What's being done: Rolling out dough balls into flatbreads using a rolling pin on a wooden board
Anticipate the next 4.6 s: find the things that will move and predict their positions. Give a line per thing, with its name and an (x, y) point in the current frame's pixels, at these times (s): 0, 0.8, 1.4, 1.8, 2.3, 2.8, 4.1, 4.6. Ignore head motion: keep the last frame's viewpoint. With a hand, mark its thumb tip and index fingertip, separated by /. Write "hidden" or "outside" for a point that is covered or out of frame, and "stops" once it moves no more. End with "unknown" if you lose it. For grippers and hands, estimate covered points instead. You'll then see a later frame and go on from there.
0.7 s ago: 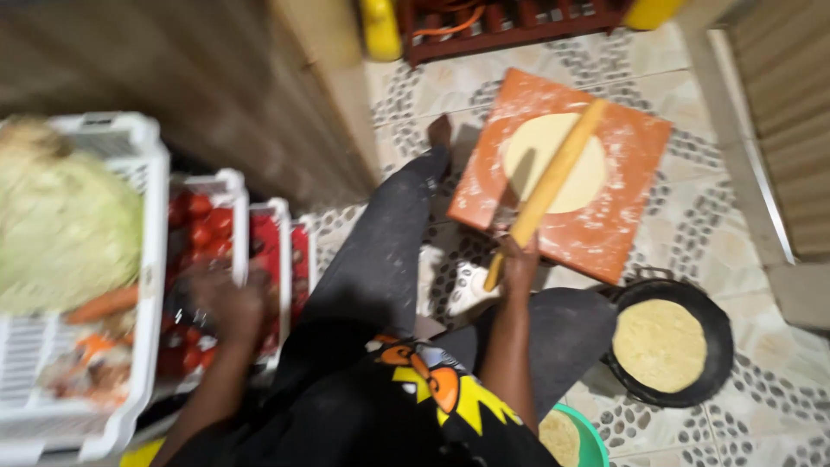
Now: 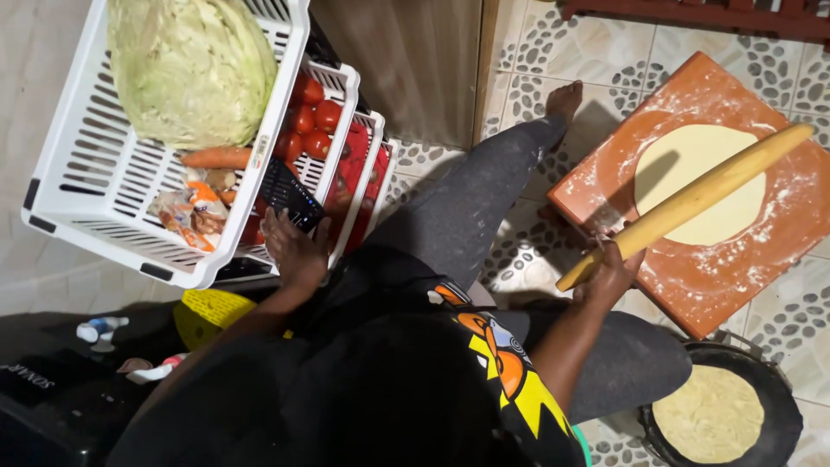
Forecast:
wooden rolling pin: (687, 204) (640, 205) (610, 90) (625, 103) (632, 101) (635, 106) (625, 117) (629, 99)
left hand: (330, 223)/(284, 210) (601, 236)/(612, 246) (604, 137)/(597, 115) (612, 146)/(610, 124) (621, 136)/(620, 130) (624, 136)/(625, 130) (619, 145)/(617, 133) (606, 138)/(608, 130)
right hand: (603, 235)/(635, 228) (558, 250)/(595, 234) (671, 180)/(714, 183) (680, 167)/(725, 173) (728, 152)/(731, 126) (715, 115)/(742, 110) (636, 119)/(673, 108) (738, 321)/(781, 337)

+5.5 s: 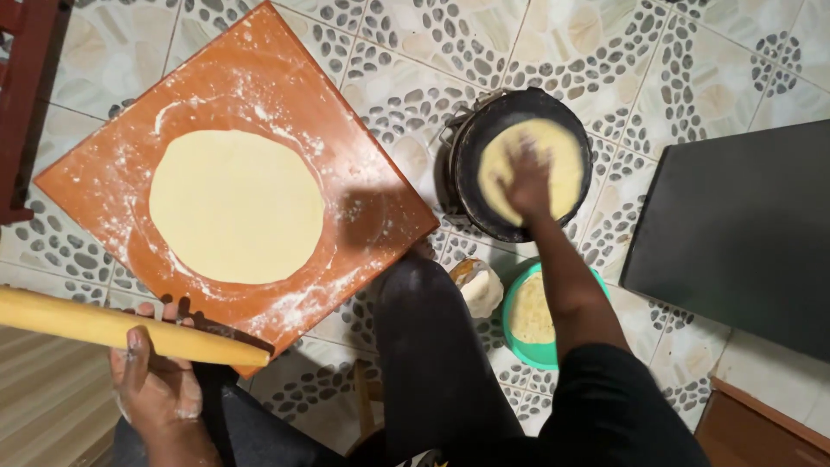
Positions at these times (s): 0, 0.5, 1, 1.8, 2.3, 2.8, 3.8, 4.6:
wooden rolling pin: (110, 328) (112, 327) (113, 326) (94, 341) (85, 346) (104, 334) (96, 330) (116, 344)
lightly cooked flatbread: (529, 171) (523, 173) (515, 180) (501, 244) (554, 140) (509, 167) (528, 186) (575, 332)
left hand: (135, 334)/(131, 317) (135, 334)/(133, 317) (138, 334)/(139, 317) (129, 346)/(131, 329) (126, 351)/(132, 333) (134, 340)/(140, 322) (143, 338)/(144, 321) (150, 350)/(157, 328)
right hand: (497, 170)/(517, 140) (488, 175)/(497, 144) (485, 181)/(486, 149) (504, 248)/(499, 231) (565, 182)/(559, 161) (513, 135)/(542, 136) (486, 210)/(504, 178) (597, 321)/(603, 312)

